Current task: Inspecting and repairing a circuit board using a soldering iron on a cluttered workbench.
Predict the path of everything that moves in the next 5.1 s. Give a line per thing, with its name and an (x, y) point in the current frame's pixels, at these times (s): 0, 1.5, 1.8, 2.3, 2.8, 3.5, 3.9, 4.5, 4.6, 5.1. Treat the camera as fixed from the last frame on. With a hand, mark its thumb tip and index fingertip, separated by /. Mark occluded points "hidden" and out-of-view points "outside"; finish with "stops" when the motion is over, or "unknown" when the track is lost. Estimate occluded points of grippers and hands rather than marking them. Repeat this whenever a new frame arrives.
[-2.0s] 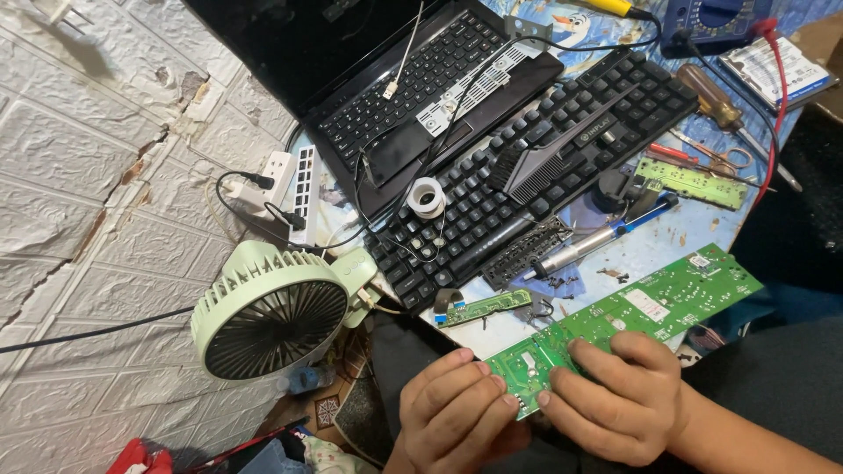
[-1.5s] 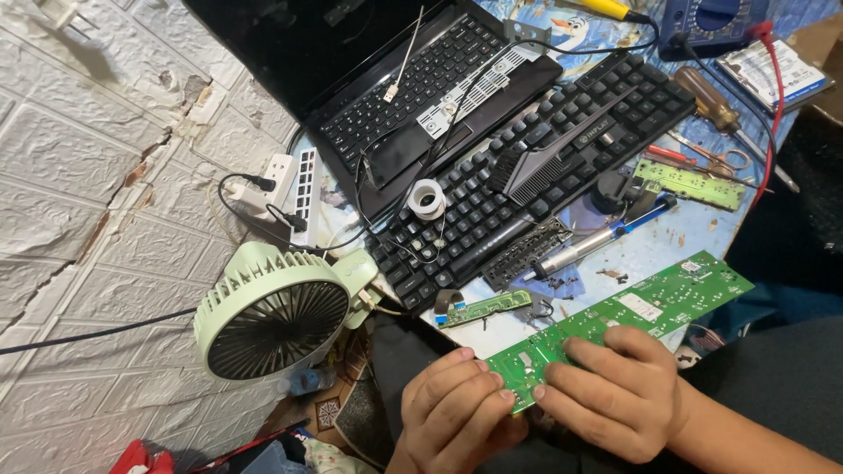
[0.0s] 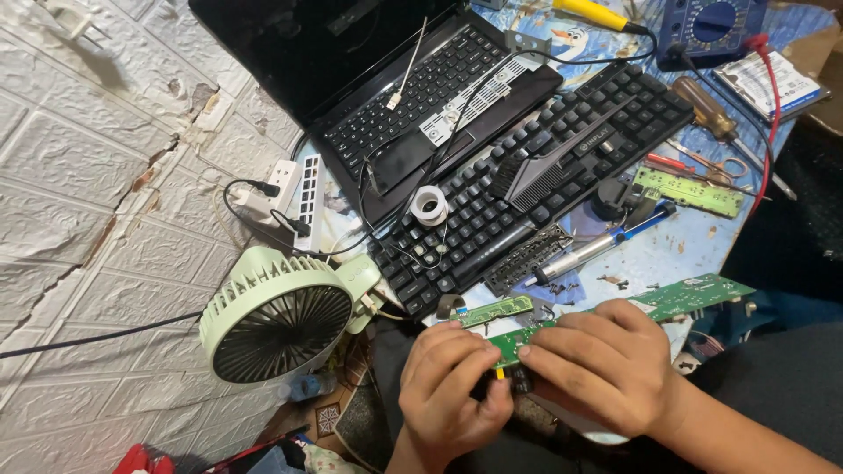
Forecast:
long green circuit board: (645, 307) (665, 306) (667, 305) (669, 306) (676, 303) (676, 306) (681, 307) (689, 315) (689, 317) (696, 319)
left hand: (502, 379)/(498, 353) (507, 370)/(505, 356) (509, 369)/(507, 355) (511, 368)/(509, 354) (512, 367)/(509, 344) (508, 368)/(508, 347) (505, 357)/(508, 334) (493, 341)/(514, 309) (496, 339)/(516, 307) (500, 333)/(520, 305)
right hand: (532, 384)/(525, 352) (532, 386)/(525, 346) (530, 387)/(524, 345) (534, 388)/(525, 345) (536, 381)/(526, 339) (534, 385)/(525, 340) (528, 372)/(522, 328) (531, 343)/(528, 310) (535, 345)/(527, 309) (541, 343)/(533, 310)

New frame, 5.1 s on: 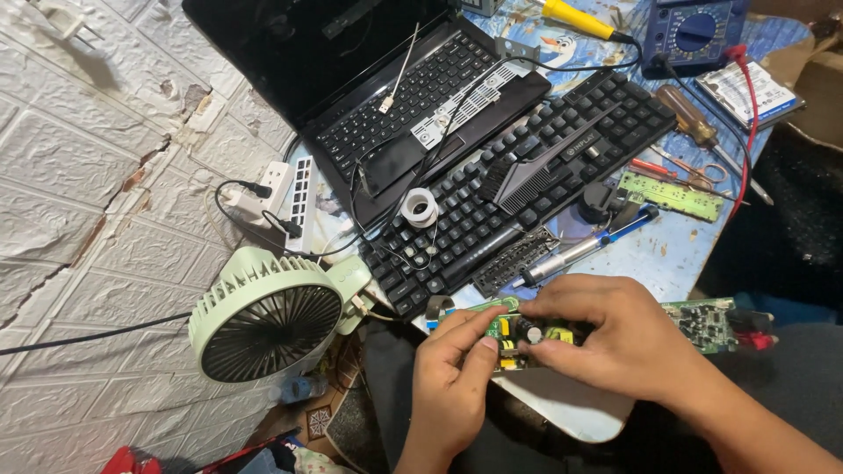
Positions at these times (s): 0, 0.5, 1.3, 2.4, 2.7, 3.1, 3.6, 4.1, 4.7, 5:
long green circuit board: (678, 323) (586, 334) (584, 346) (715, 345) (714, 348) (714, 346) (715, 347) (711, 345) (706, 337) (577, 361)
left hand: (489, 336)/(509, 308) (506, 343)/(518, 312) (512, 348)/(523, 313) (515, 355)/(521, 335) (512, 359)/(518, 337) (514, 362)/(520, 339) (513, 364)/(521, 337) (513, 371)/(516, 344) (514, 374)/(519, 344) (516, 362)/(517, 321)
right hand: (529, 346)/(522, 313) (541, 352)/(529, 327) (546, 354)/(540, 317) (540, 376)/(543, 333) (538, 382)/(538, 336) (539, 385)/(537, 338) (539, 385)/(539, 336) (537, 389)/(537, 339) (538, 386)/(541, 342) (538, 378)/(543, 326)

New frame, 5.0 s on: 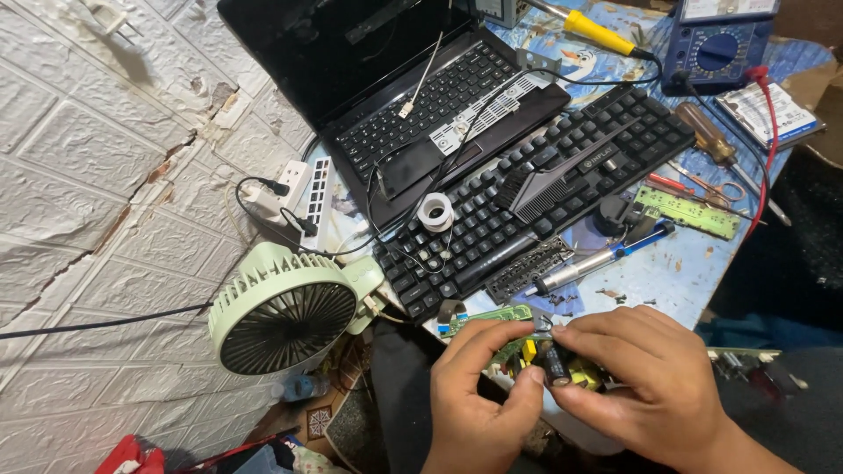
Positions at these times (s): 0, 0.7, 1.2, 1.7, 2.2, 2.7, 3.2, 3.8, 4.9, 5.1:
long green circuit board: (593, 370) (610, 360) (601, 364) (599, 362) (709, 374) (708, 362) (709, 361) (600, 355) (619, 360) (618, 361)
left hand: (531, 368)/(534, 328) (547, 364)/(542, 311) (531, 359)/(543, 337) (534, 355)/(544, 333) (529, 362)/(532, 341) (529, 351)/(531, 342) (523, 352)/(530, 340) (493, 338)/(504, 331) (509, 345)/(503, 315) (510, 346)/(511, 331)
right hand: (553, 385)/(559, 335) (556, 362)/(556, 333) (555, 374)/(554, 338) (556, 369)/(553, 336) (551, 370)/(549, 337) (552, 371)/(550, 334) (554, 364)/(550, 329) (551, 369)/(553, 327) (560, 368)/(562, 331) (561, 367)/(560, 331)

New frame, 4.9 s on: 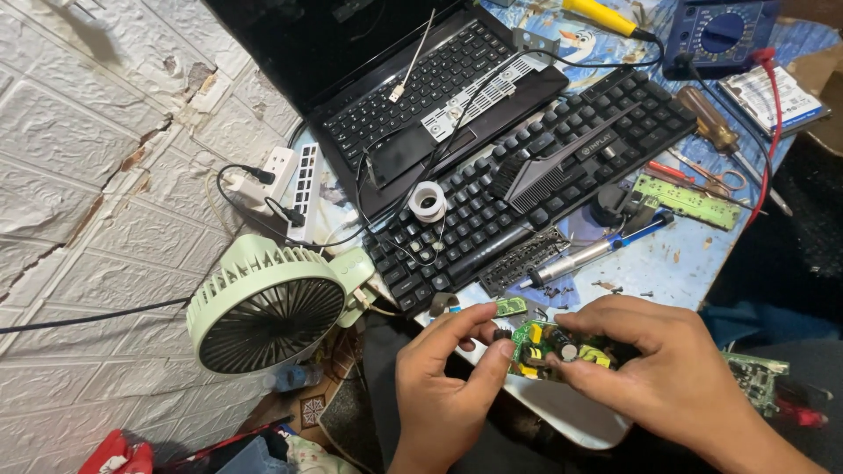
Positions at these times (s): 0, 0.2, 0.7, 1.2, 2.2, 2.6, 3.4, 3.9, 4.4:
long green circuit board: (616, 358) (615, 358) (600, 354) (671, 337) (594, 289) stops
yellow-handled soldering iron: (585, 7) (585, 7) (585, 7) (585, 7) (585, 7) (585, 7) (575, 6) outside outside
small black electronic component: (502, 336) (504, 336) (506, 339) (520, 348) (562, 264) hidden hidden hidden hidden
left hand: (503, 342)/(497, 311) (505, 343)/(506, 327) (507, 342)/(510, 333) (520, 351)/(531, 335) (555, 270)/(557, 253) (587, 116)/(585, 107) (574, 64)/(569, 51) (551, 110)/(552, 95) (558, 127)/(561, 109)
right hand: (556, 364)/(558, 326) (556, 363)/(555, 327) (547, 367)/(545, 324) (518, 340)/(524, 311) (576, 277)/(565, 278) (616, 53)/(607, 53) (579, 12)/outside outside outside

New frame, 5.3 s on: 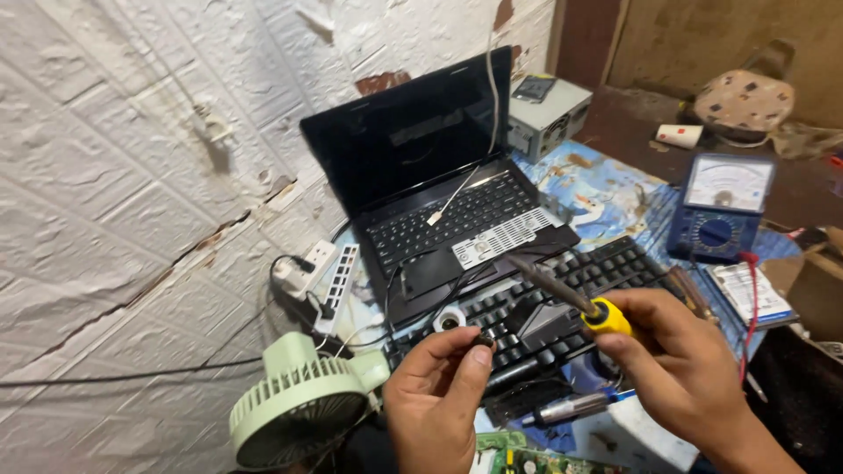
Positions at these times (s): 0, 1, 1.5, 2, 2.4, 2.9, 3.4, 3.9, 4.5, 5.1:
yellow-handled soldering iron: (603, 317) (648, 435) (642, 429) (651, 430) (652, 430) (659, 427) (657, 435) (667, 433) (653, 430) (652, 430)
small black electronic component: (485, 342) (513, 400) (517, 399) (521, 405) (528, 407) (531, 412) (535, 422) (532, 408) (532, 392) (534, 390)
left hand: (483, 348)/(474, 330) (510, 409)/(505, 390) (513, 407)/(510, 389) (516, 412)/(516, 391) (522, 410)/(525, 393) (522, 410)/(528, 395) (530, 421)/(537, 405) (528, 413)/(526, 395) (526, 396)/(522, 391) (533, 398)/(527, 391)
right hand: (604, 336)/(602, 306) (649, 465)/(640, 441) (654, 466)/(649, 416) (656, 460)/(643, 427) (656, 459)/(649, 421) (663, 454)/(660, 422) (657, 461)/(665, 416) (666, 454)/(679, 417) (652, 454)/(657, 414) (651, 451)/(655, 416)

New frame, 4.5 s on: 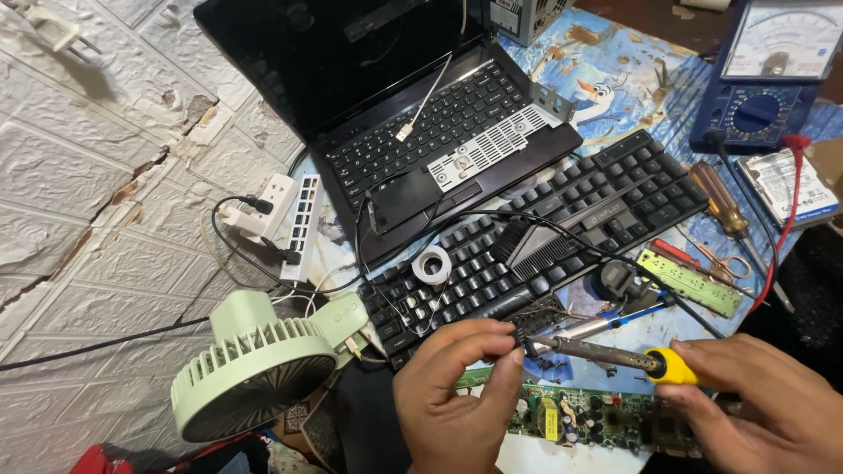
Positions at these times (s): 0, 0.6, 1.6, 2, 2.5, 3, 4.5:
left hand: (515, 347)/(510, 341) (523, 347)/(517, 338) (523, 350)/(520, 336) (523, 342)/(519, 334) (522, 346)/(512, 332) (520, 347)/(512, 324) (527, 350)/(523, 330)

